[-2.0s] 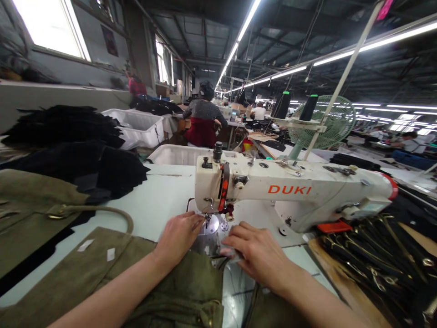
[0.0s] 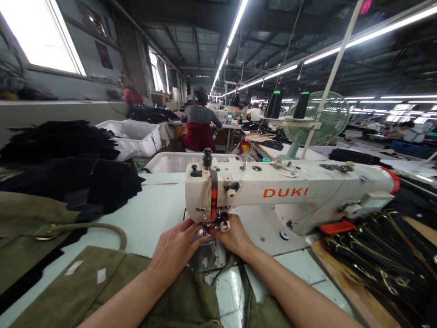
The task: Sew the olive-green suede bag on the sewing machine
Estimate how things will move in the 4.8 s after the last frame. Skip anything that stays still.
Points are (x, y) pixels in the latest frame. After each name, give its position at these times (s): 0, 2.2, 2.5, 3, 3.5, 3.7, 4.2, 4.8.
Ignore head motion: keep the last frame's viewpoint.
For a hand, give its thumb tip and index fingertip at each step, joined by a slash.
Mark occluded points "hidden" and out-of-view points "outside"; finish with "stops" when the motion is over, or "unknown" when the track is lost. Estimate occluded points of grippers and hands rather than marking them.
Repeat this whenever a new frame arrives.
olive-green suede bag: (174, 302) (174, 302) (174, 302) (174, 302) (174, 302) (174, 302) (174, 302) (180, 310)
left hand: (202, 232)/(205, 229) (201, 229)/(203, 232) (203, 228)/(204, 232) (203, 228)/(204, 231) (202, 228)/(204, 232) (203, 229)/(205, 231) (205, 233)/(198, 238) (186, 286)/(194, 267)
right hand: (210, 231)/(208, 233) (281, 230)/(274, 223) (218, 233)/(215, 234) (211, 228)/(214, 227) (210, 229)/(212, 225) (210, 228)/(213, 225) (229, 216)/(228, 218) (245, 222)/(242, 220)

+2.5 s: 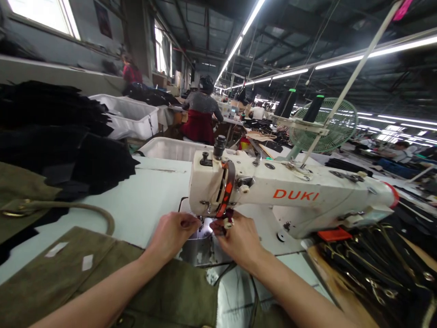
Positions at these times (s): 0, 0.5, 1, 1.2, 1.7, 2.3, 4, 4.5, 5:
left hand: (201, 222)/(200, 226) (201, 222)/(200, 225) (200, 222)/(201, 226) (201, 223)/(202, 225) (203, 228)/(195, 232) (181, 283)/(190, 262) unknown
right hand: (216, 229)/(212, 230) (208, 222)/(211, 222) (207, 223)/(209, 219) (207, 222)/(210, 220) (228, 212)/(227, 214) (244, 221)/(241, 218) unknown

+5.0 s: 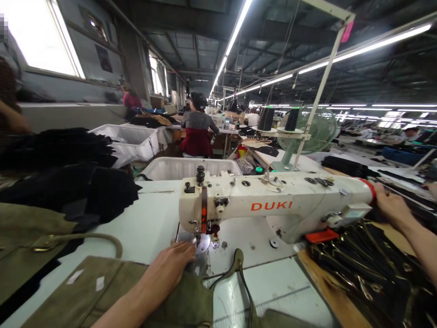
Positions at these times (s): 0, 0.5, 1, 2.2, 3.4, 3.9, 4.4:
red sewing machine handwheel: (370, 193) (382, 199) (382, 199) (382, 199) (382, 199) (370, 192) (360, 214)
left hand: (192, 253)/(191, 268) (194, 262)/(188, 279) (192, 264)/(185, 280) (191, 241)/(192, 247) (193, 251)/(191, 249) (191, 258)/(189, 242) (183, 260)/(188, 242)
right hand: (372, 181)/(377, 206) (302, 219)/(281, 204) (205, 246)/(208, 241) (205, 245)/(206, 236) (274, 202)/(278, 203) (364, 178)/(375, 198) (332, 211)/(319, 179)

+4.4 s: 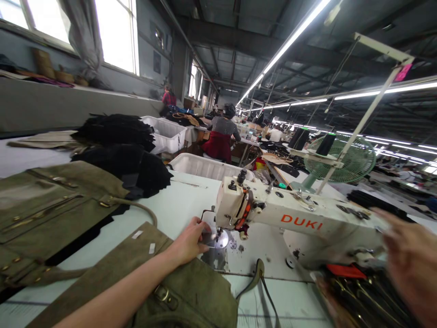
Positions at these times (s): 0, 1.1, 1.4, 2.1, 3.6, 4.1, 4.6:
olive-green suede bag: (167, 292) (167, 292) (167, 292) (167, 292) (167, 292) (167, 292) (193, 297)
red sewing machine handwheel: (389, 235) (389, 235) (389, 235) (389, 235) hidden outside outside
left hand: (204, 249)/(210, 234) (200, 244)/(208, 238) (200, 244)/(208, 237) (200, 245)/(208, 238) (211, 243)/(215, 229) unknown
right hand: (367, 238)/(354, 205) (234, 235)/(233, 234) (226, 242)/(228, 238) (226, 241)/(228, 238) unknown

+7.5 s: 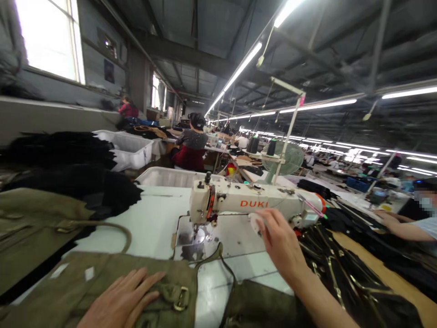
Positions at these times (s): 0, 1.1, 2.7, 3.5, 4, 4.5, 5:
olive-green suede bag: (160, 296) (154, 308) (174, 272) (171, 287) (170, 278) (174, 291) (170, 291)
small thread snips: hidden (206, 244) hidden (269, 235) (245, 244) (224, 251) (206, 258)
pink-handled scissors: (313, 208) (313, 208) (313, 208) (313, 208) (308, 200) hidden hidden
left hand: (154, 296)/(163, 280) (170, 265)/(182, 261) (184, 237)/(190, 230) (190, 247)/(195, 254) (187, 235)/(188, 237) (192, 269)/(195, 240) (177, 251)/(198, 246)
right hand: (256, 222)/(252, 214) (214, 250)/(207, 240) (211, 233)/(209, 232) (261, 231)/(254, 224) (304, 198)/(312, 198) (283, 207)/(291, 216) (207, 261)/(209, 262)

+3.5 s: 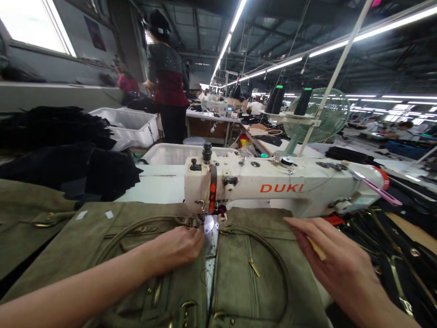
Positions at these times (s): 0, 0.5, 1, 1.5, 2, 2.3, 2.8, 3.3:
olive-green suede bag: (178, 278) (176, 271) (180, 285) (175, 285) stops
small thread snips: (315, 247) (270, 250) (238, 251) (215, 253) (213, 249) (213, 252) (213, 251) (211, 245)
pink-handled scissors: (377, 189) (372, 180) hidden hidden hidden hidden hidden hidden
left hand: (194, 239)/(201, 246) (187, 228)/(191, 228) (197, 267)/(200, 231) (179, 244)/(205, 238) (193, 273)/(201, 239) (193, 273)/(201, 239) (192, 273)/(201, 239) (195, 273)/(199, 256)
right hand: (298, 235)/(286, 224) (367, 177)/(378, 177) (339, 198)/(351, 211) (216, 257)/(220, 257) (215, 255)/(218, 256) (216, 257)/(219, 256) (215, 258)/(218, 256) (209, 249)/(214, 257)

